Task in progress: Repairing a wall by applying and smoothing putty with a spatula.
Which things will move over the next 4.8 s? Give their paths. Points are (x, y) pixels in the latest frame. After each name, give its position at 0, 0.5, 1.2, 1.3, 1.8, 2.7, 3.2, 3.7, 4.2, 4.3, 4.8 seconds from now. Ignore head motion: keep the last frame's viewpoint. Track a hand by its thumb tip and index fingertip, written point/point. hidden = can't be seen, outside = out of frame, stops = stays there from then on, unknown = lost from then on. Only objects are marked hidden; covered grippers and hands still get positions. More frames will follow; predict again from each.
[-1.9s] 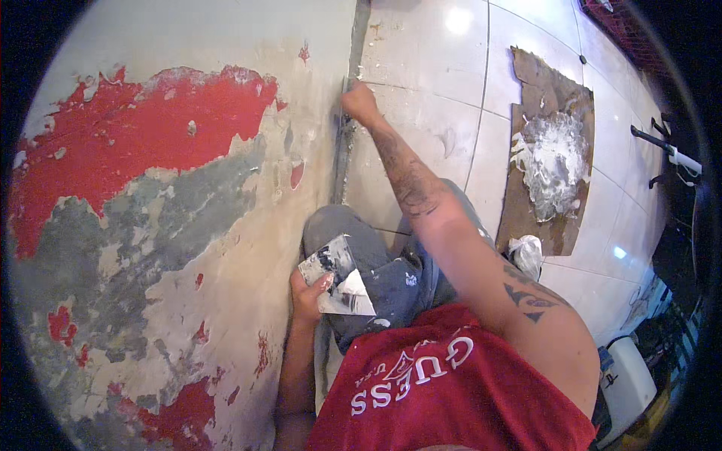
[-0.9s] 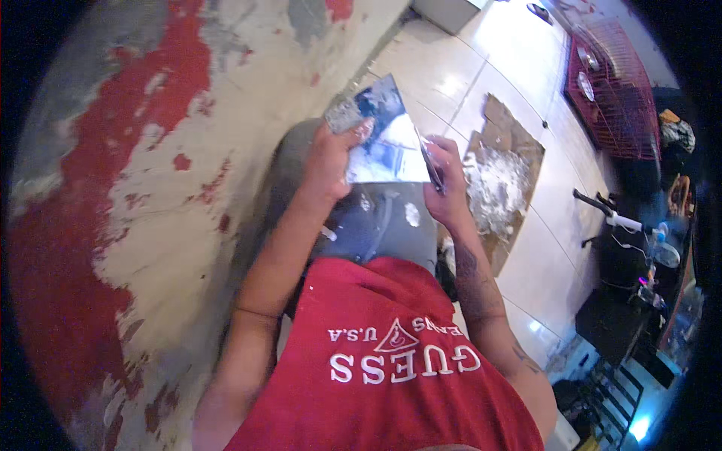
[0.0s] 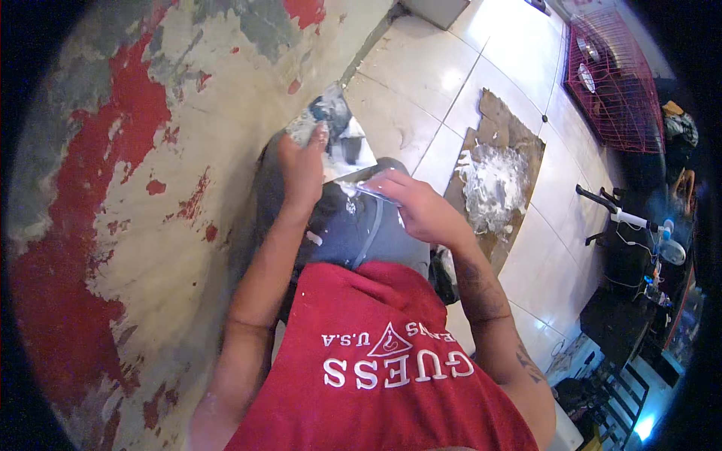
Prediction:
flat metal putty scraper: (334, 134) (282, 205) (278, 215) (282, 213) (277, 218) (276, 218) (284, 216) (286, 197) (343, 144) (327, 157) (270, 211)
flat metal putty scraper: (372, 191) (369, 120) (323, 112) (328, 107) (329, 110) (320, 112) (334, 98) (367, 112) (382, 165) (382, 169) (351, 104)
left hand: (323, 126)/(319, 123) (275, 192)/(280, 185) (274, 198)/(280, 192) (274, 198)/(280, 192) (270, 204)/(274, 198) (270, 202)/(274, 196) (271, 207)/(276, 200) (276, 182)/(282, 169) (330, 140)/(335, 128) (308, 150)/(316, 135) (257, 201)/(265, 184)
right hand: (402, 204)/(374, 183) (370, 120)/(368, 111) (328, 105)/(330, 101) (327, 104)/(329, 99) (328, 109)/(335, 100) (325, 107)/(331, 93) (328, 98)/(331, 92) (372, 127)/(375, 99) (383, 188)/(372, 159) (385, 191)/(369, 164) (352, 103)/(353, 94)

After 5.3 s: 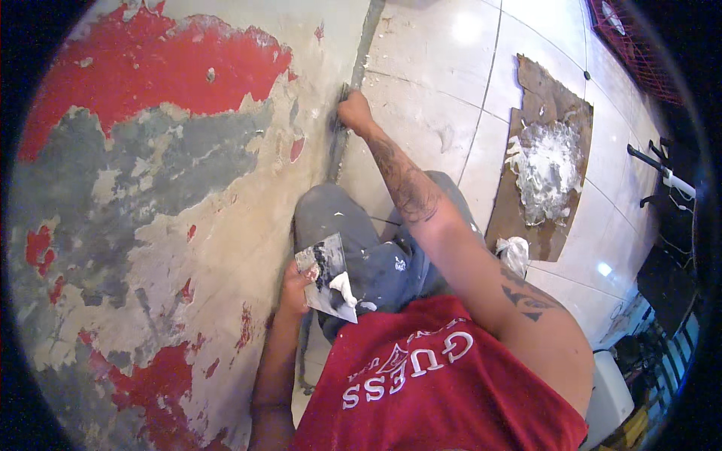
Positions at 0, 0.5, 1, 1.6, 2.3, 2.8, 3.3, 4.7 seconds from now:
flat metal putty scraper: (326, 276) (324, 276) (324, 279) (321, 278) (331, 250) (378, 226) (405, 227) (307, 297)
flat metal putty scraper: (342, 104) (359, 120) (342, 94) (362, 95) (401, 119) (441, 257) (431, 216) (379, 143)
left hand: (313, 270)/(314, 254) (312, 268)/(316, 249) (311, 271)/(313, 253) (308, 271)/(311, 251) (306, 252)/(305, 227) (353, 219)/(358, 204) (392, 207)/(397, 194) (285, 291)/(281, 276)
right hand: (340, 109)/(340, 104) (360, 117)/(361, 109) (340, 97)/(342, 94) (361, 90)/(361, 88) (408, 141)/(400, 105) (439, 255)/(429, 252) (466, 228)/(433, 209) (384, 139)/(379, 129)

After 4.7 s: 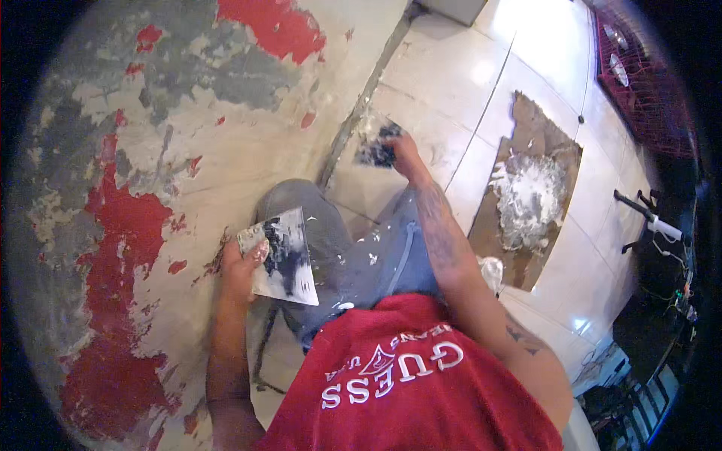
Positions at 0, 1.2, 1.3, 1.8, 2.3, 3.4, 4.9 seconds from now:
flat metal putty scraper: (282, 255) (275, 267) (272, 270) (279, 272) (273, 274) stops
flat metal putty scraper: (378, 141) (361, 125) (357, 124) (357, 88) (374, 104) (365, 88) (357, 131)
left hand: (263, 242)/(262, 230) (254, 251)/(260, 241) (255, 253)/(263, 243) (259, 256)/(263, 246) (257, 255)/(262, 245) (255, 261)/(261, 252) (254, 258)/(259, 245)
right hand: (383, 138)/(380, 129) (365, 124)/(365, 117) (368, 119)/(367, 112) (351, 94)/(355, 85) (377, 98)/(374, 94) (359, 84)/(359, 77) (355, 126)/(355, 116)

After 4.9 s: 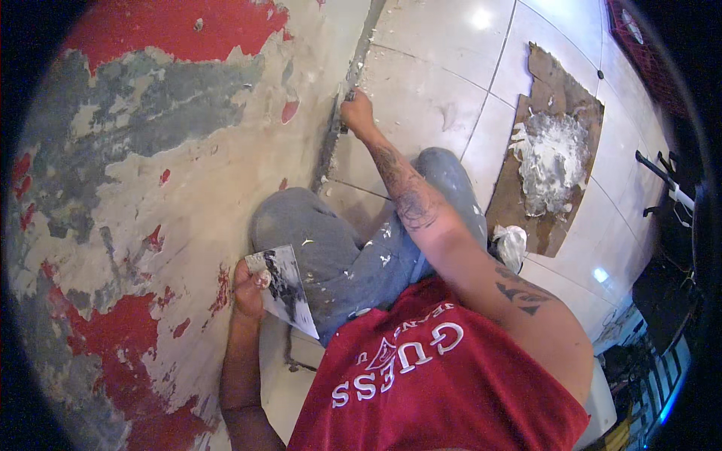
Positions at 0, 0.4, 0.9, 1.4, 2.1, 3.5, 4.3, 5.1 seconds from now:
flat metal putty scraper: (281, 288) (276, 293) (277, 300) (281, 292) (282, 291) (379, 171) (429, 201) (444, 183)
flat metal putty scraper: (346, 108) (323, 140) (315, 107) (340, 84) (343, 64) (409, 236) (538, 157) (538, 159)
left hand: (260, 274)/(262, 257) (253, 278)/(252, 259) (252, 287)/(256, 270) (261, 281)/(261, 262) (259, 277)/(259, 259) (379, 187)/(384, 169) (418, 193)/(420, 179) (436, 172)/(440, 162)
right hand: (343, 104)/(341, 93) (327, 132)/(326, 113) (319, 112)/(320, 96) (341, 81)/(339, 72) (336, 61)/(337, 53) (430, 248)/(398, 252) (538, 164)/(539, 155) (541, 166)/(545, 155)

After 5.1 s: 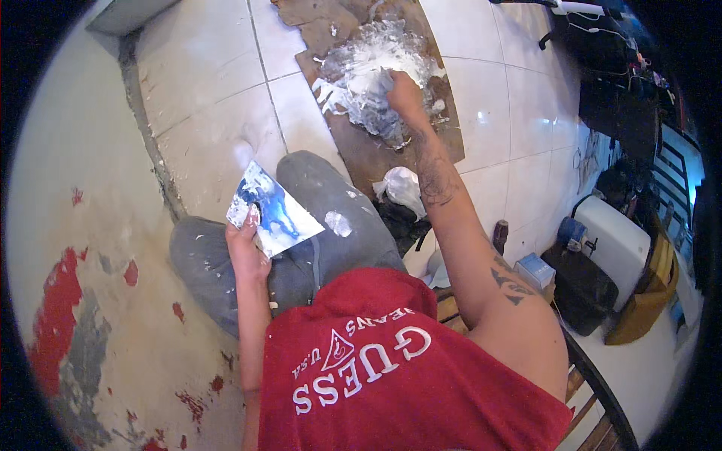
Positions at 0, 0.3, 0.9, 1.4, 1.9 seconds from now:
flat metal putty scraper: (271, 211) (274, 173) (319, 89) (324, 86) (328, 76)
flat metal putty scraper: (384, 86) (381, 88) (392, 82) (392, 88) (362, 88)
left hand: (255, 209)/(254, 196) (261, 168)/(259, 157) (317, 88)/(314, 87) (325, 84)/(316, 83) (331, 78)/(325, 73)
right hand: (390, 90)/(389, 76) (383, 93)/(381, 87) (400, 92)/(400, 76) (397, 97)/(396, 80) (369, 97)/(370, 80)

